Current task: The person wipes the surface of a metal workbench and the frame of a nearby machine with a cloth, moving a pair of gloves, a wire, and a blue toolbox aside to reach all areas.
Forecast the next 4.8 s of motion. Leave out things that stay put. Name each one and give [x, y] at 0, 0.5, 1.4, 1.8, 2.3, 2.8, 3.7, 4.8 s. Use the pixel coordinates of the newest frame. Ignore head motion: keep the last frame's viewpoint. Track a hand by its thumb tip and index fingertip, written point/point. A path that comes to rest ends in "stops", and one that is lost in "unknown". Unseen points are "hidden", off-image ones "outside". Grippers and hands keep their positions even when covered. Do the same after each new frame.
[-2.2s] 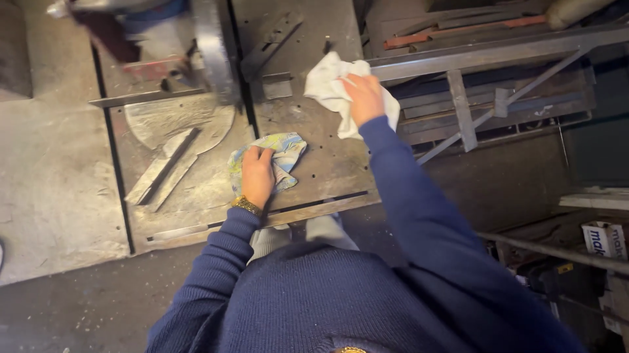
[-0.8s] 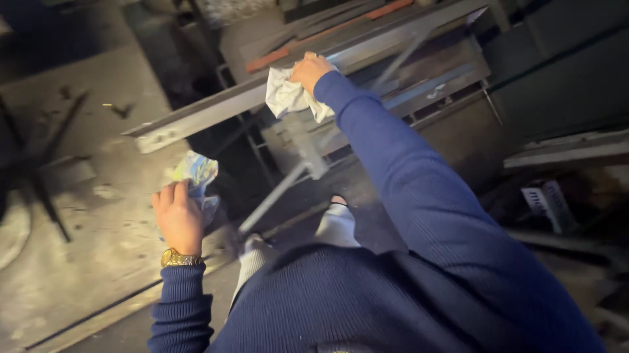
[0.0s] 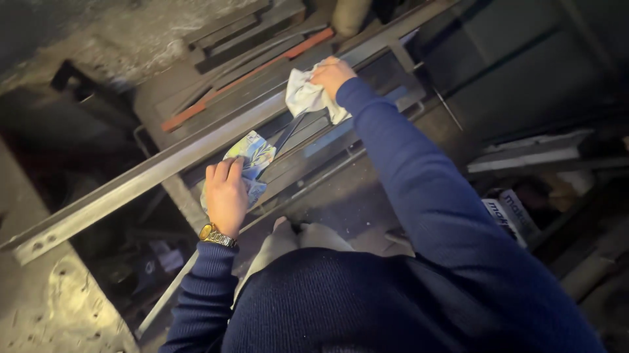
white cloth: [309, 94] [354, 73] [384, 44] [441, 17] outside [530, 20] outside outside
blue and yellow patterned cloth: [250, 163] [321, 96] [353, 64] [414, 25] [458, 3] [466, 1] [473, 6] [530, 16]
left hand: [234, 177]/[242, 159] [307, 106]/[314, 91] [337, 73]/[346, 58] [399, 36]/[408, 21] [446, 8]/outside [452, 6]/outside [458, 12]/[469, 0] [512, 16]/[529, 6]
right hand: [318, 87]/[313, 86] [355, 52]/[353, 58] [398, 32]/[393, 39] [456, 1]/[449, 6] outside [547, 9]/[548, 0] outside outside

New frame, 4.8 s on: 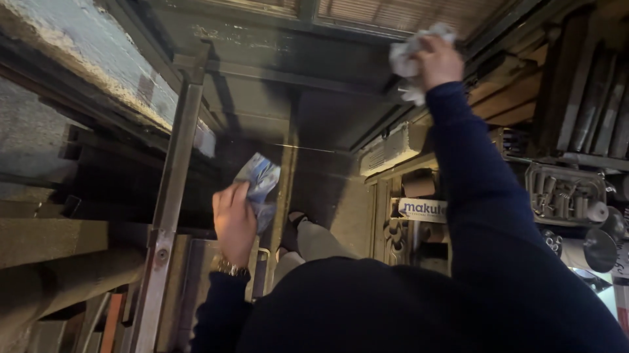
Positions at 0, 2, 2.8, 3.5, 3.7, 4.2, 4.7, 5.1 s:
white cloth: [413, 61] [289, 159] [308, 212] [255, 165] [208, 110] [195, 231] [270, 285] [259, 267]
blue and yellow patterned cloth: [258, 184] [185, 44] [279, 247] outside outside outside outside outside
left hand: [243, 200]/[246, 183] [221, 155]/[225, 144] [277, 198]/[279, 182] [233, 293]/[222, 283] outside outside outside [227, 327]/[212, 324]
right hand: [416, 54]/[415, 45] [297, 152]/[300, 149] [298, 207]/[303, 168] [252, 181]/[253, 149] [227, 119]/[211, 94] [221, 224]/[192, 216] [282, 285]/[266, 273] [272, 270]/[260, 253]

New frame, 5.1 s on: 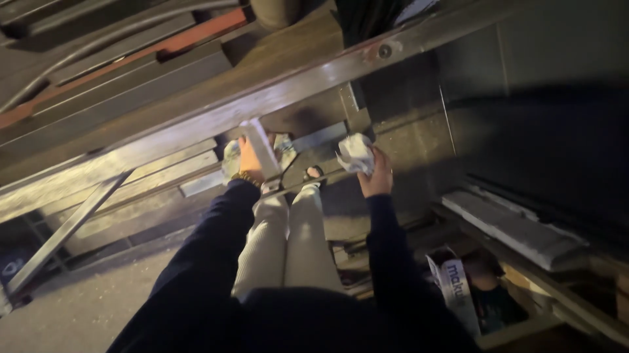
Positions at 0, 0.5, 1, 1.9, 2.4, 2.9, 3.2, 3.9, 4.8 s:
white cloth: [356, 154] [379, 178] [413, 154] [365, 99] [431, 123] [403, 151] [383, 147] [301, 176] [276, 167]
blue and yellow patterned cloth: [270, 155] [278, 102] [278, 102] [278, 102] [278, 102] [278, 102] [278, 102] [224, 140] [71, 305]
bent metal wire: hidden hidden [312, 130] [309, 144] hidden hidden hidden hidden hidden
left hand: [277, 154]/[272, 135] [303, 97]/[305, 92] [290, 130]/[291, 131] [257, 157]/[257, 160] [282, 115]/[277, 113] [313, 118]/[305, 106] [306, 150]/[294, 120] [237, 159]/[239, 149] [205, 230]/[201, 230]
right hand: [359, 169]/[373, 147] [382, 192]/[394, 170] [405, 169]/[427, 156] [420, 92]/[400, 92] [442, 114]/[439, 113] [415, 148]/[410, 136] [394, 146]/[389, 133] [306, 174]/[299, 168] [288, 179]/[281, 166]

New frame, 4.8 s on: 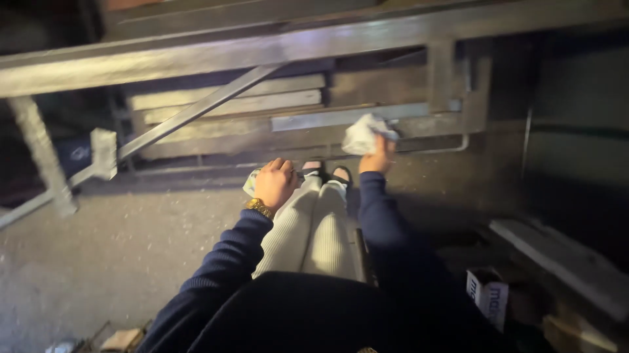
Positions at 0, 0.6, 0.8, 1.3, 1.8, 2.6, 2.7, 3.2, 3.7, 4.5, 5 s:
white cloth: [368, 134] [252, 168] [288, 144] [312, 95] [201, 130] [329, 136] [284, 148] [197, 150] [163, 175] [167, 175] [220, 158]
blue and yellow patterned cloth: [255, 181] [169, 208] [136, 209] [136, 209] [137, 208] [140, 206] [140, 206] [126, 216] [113, 226] [126, 220] [83, 230]
left hand: [292, 174]/[289, 172] [205, 198]/[201, 199] [173, 198]/[167, 199] [167, 196]/[163, 196] [169, 192]/[166, 192] [172, 195]/[170, 196] [172, 196]/[169, 196] [164, 207]/[161, 207] [138, 209]/[136, 210] [151, 204]/[150, 205] [152, 183]/[154, 187]
right hand: [375, 150]/[376, 134] [265, 165]/[254, 161] [297, 163]/[298, 143] [314, 123]/[316, 107] [264, 127]/[269, 114] [331, 154]/[340, 142] [290, 155]/[290, 142] [219, 163]/[223, 156] [208, 168]/[212, 173] [195, 176]/[185, 172] [235, 164]/[235, 153]

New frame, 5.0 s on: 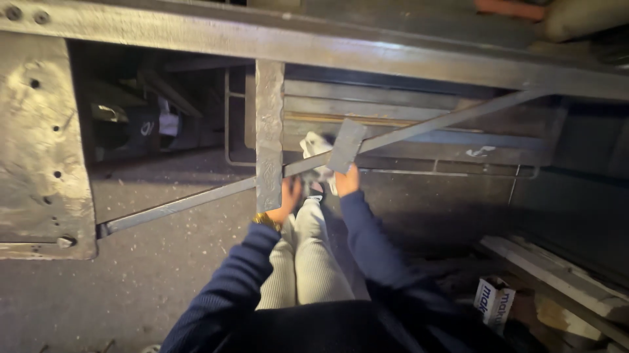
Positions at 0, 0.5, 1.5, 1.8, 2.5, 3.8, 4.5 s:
white cloth: [317, 154] [523, 189] [417, 17] outside outside outside outside
blue and yellow patterned cloth: [276, 222] [403, 247] outside outside outside outside outside
left hand: [300, 174]/[294, 178] [412, 246]/[403, 236] outside outside outside outside outside
right hand: [334, 163]/[337, 151] [516, 190]/[533, 177] [406, 15]/[408, 2] outside outside outside outside

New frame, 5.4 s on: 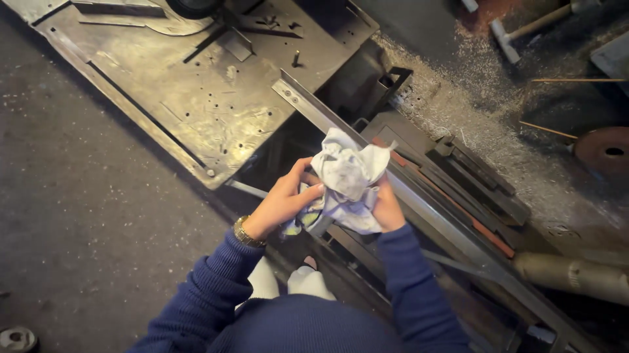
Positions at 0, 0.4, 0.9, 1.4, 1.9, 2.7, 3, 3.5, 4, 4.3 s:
white cloth: [349, 178] [237, 150] [300, 136] [304, 3] [369, 25] [319, 31] [376, 30] [309, 30] [273, 8] [278, 9]
blue and yellow patterned cloth: [305, 216] [217, 194] [181, 129] [201, 105] [211, 101] [221, 82] [221, 78] [236, 41] [206, 43] [200, 40]
left hand: [322, 189]/[321, 162] [231, 163]/[232, 149] [188, 114]/[204, 84] [208, 91]/[214, 88] [215, 88]/[221, 89] [227, 69]/[232, 73] [223, 62]/[227, 64] [237, 38]/[233, 35] [210, 40]/[207, 37] [201, 37]/[197, 35]
right hand: [363, 189]/[361, 169] [228, 189]/[249, 137] [301, 131]/[321, 125] [312, 26]/outside [363, 42]/[363, 43] [324, 35]/[326, 25] [374, 45]/[371, 30] [321, 45]/[313, 26] [287, 29]/[272, 12] [302, 27]/[284, 18]

